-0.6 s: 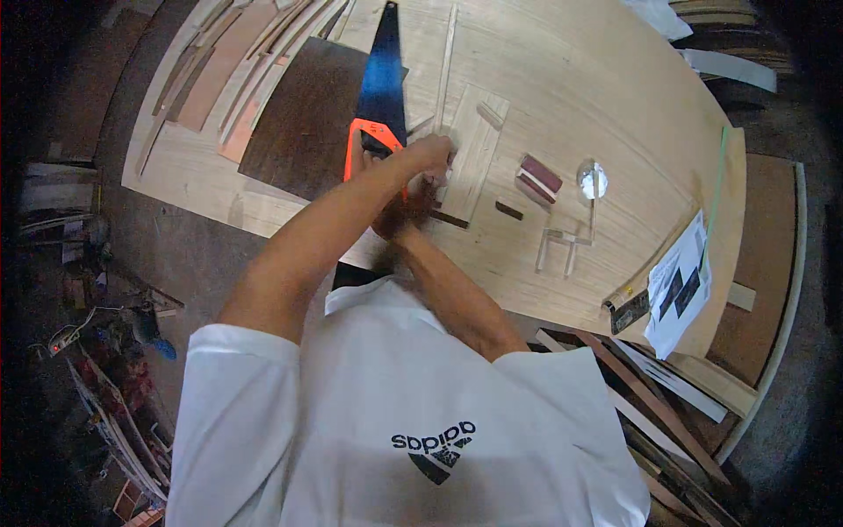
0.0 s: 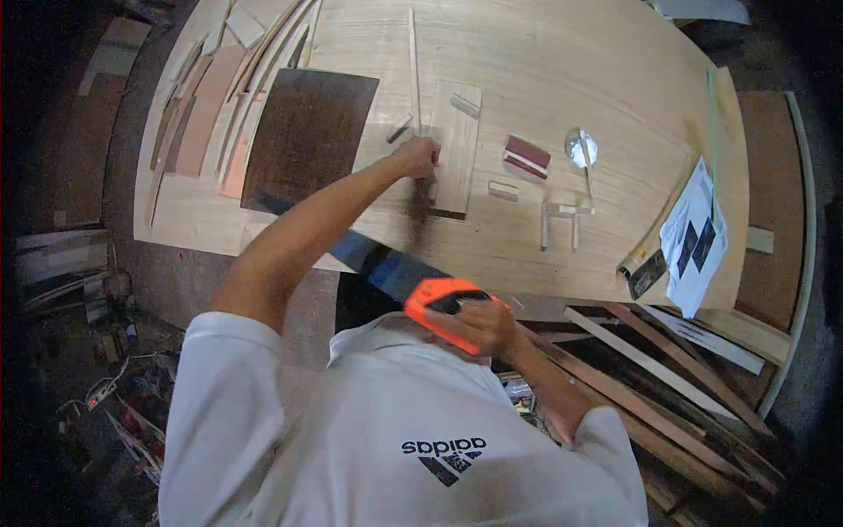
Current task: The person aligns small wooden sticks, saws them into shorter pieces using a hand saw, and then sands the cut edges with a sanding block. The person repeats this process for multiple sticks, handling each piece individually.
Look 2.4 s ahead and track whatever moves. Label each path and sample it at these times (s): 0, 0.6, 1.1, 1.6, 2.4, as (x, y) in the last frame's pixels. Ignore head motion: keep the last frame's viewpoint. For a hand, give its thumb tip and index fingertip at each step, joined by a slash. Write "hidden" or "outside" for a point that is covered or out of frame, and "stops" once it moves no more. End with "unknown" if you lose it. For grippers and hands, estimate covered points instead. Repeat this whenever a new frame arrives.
hand saw with orange handle: (389, 270) (497, 330) (540, 267) (484, 266) (459, 262)
left hand: (432, 182)/(431, 165) (408, 171)/(437, 157) (419, 180)/(438, 173) (424, 183)/(430, 169) (434, 179)/(440, 167)
right hand: (451, 335)/(430, 312) (588, 382)/(587, 364) (549, 366)/(543, 383) (468, 355)/(485, 343) (423, 343)/(448, 331)

